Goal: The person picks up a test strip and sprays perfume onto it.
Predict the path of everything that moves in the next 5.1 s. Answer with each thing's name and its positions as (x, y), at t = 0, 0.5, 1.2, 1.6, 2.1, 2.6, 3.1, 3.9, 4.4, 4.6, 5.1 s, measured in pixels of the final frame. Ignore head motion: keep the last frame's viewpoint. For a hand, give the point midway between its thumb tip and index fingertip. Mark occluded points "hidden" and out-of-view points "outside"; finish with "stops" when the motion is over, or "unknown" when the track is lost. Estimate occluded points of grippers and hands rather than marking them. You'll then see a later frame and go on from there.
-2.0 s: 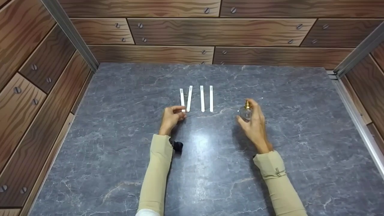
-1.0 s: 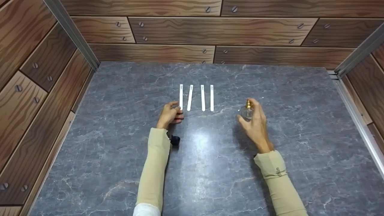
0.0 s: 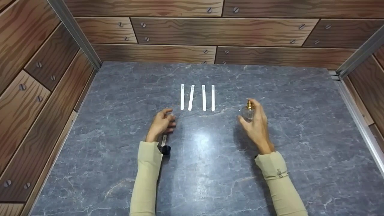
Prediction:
white paper test strip: (163, 143) (163, 143) (163, 143) (163, 143) (163, 143) (163, 143) (162, 154) (157, 155) (158, 142) (157, 140) (161, 142)
left hand: (179, 116) (173, 123) (163, 134) (162, 139) (162, 146) (163, 155) (164, 158) (164, 158) (161, 146) (159, 145) (156, 148)

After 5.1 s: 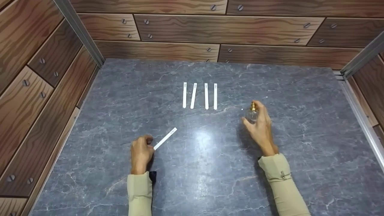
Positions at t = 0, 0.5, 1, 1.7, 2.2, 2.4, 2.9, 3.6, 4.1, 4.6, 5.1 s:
white paper test strip: (164, 140) (164, 138) (168, 131) (178, 124) (196, 119) (199, 119) (207, 117) (213, 117) (215, 117) stops
left hand: (157, 145) (162, 151) (170, 144) (185, 138) (202, 133) (206, 132) (213, 130) (218, 131) (220, 131) stops

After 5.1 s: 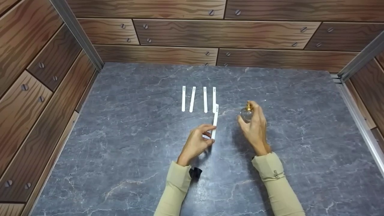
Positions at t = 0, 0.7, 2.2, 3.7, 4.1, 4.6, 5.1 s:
white paper test strip: (215, 122) (211, 122) (192, 116) (176, 103) (177, 102) (175, 100) (173, 103)
left hand: (220, 136) (217, 135) (200, 129) (184, 116) (184, 113) (181, 108) (177, 113)

